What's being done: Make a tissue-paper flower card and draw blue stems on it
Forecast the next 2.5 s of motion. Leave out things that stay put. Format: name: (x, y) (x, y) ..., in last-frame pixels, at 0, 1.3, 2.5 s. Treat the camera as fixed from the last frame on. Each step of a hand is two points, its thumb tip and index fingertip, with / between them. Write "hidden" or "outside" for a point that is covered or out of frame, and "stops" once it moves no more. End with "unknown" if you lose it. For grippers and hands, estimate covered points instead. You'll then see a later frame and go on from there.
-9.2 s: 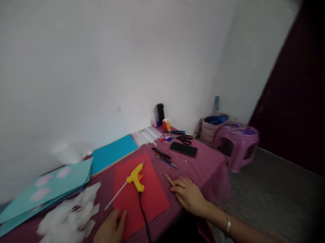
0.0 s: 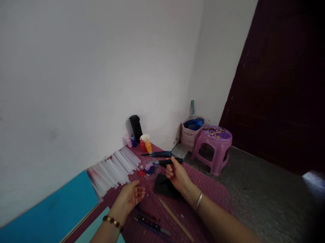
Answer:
left hand: (139, 182)/(139, 185) (148, 171)/(145, 175) unknown
right hand: (171, 155)/(167, 160) (170, 159)/(167, 161) (132, 201)/(132, 199)

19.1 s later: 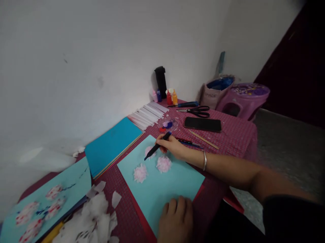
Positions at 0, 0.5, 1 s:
left hand: (186, 210)/(187, 199) (193, 214)/(194, 208) (196, 216)/(199, 211)
right hand: (155, 142)/(158, 144) (159, 136)/(160, 140) (157, 140)/(159, 143)

